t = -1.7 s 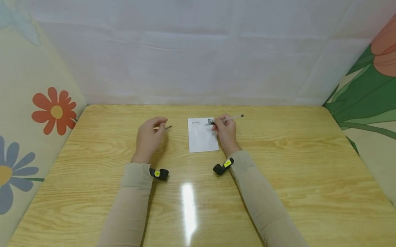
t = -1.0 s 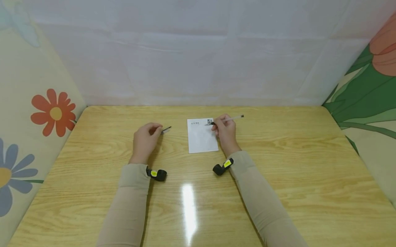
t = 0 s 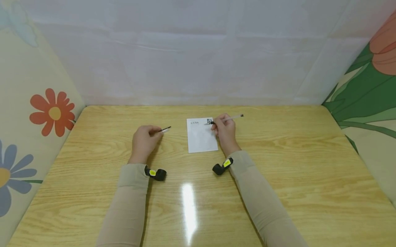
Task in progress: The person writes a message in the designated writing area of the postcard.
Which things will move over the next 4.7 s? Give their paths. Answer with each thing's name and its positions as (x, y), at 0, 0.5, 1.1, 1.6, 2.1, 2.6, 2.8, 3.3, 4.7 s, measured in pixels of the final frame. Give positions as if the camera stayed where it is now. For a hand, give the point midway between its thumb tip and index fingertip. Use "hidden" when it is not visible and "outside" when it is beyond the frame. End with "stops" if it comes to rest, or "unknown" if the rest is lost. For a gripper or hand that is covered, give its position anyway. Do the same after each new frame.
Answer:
clear pen with black grip: (224, 119) (224, 120) (224, 120) (224, 120) (223, 120) (219, 120) (218, 121) (216, 121) (213, 122)
clear pen cap with black clip: (165, 129) (166, 129) (172, 128) (180, 128) (187, 128) (192, 129) stops
left hand: (150, 131) (151, 131) (156, 129) (163, 128) (170, 130) (175, 131) stops
right hand: (203, 120) (202, 120) (202, 120) (202, 120) (201, 119) (196, 120) (195, 121) stops

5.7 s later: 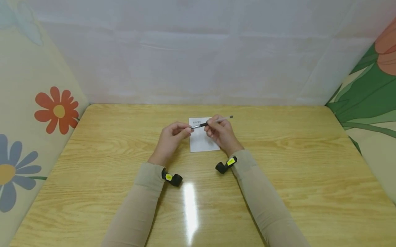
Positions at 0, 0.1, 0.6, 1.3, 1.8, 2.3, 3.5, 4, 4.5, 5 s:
clear pen with black grip: (213, 122) (213, 122) (213, 123) (212, 123) (209, 124) (207, 129) (203, 138) (203, 136) (206, 129) (214, 124)
clear pen cap with black clip: (195, 127) (195, 127) (195, 128) (194, 127) (190, 124) (189, 125) (187, 124) (189, 120) (196, 113) (207, 107)
left hand: (179, 128) (179, 128) (179, 130) (177, 128) (172, 124) (171, 123) (172, 120) (174, 121) (173, 122) (171, 123)
right hand: (195, 122) (195, 123) (196, 124) (195, 123) (190, 125) (189, 125) (186, 131) (187, 129) (192, 124) (200, 118)

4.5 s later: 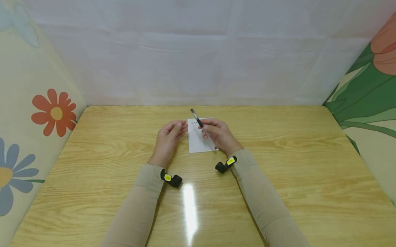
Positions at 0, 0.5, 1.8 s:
clear pen with black grip: (204, 130) (212, 124) hidden
clear pen cap with black clip: (194, 113) (205, 107) hidden
right hand: (190, 124) (198, 119) unknown

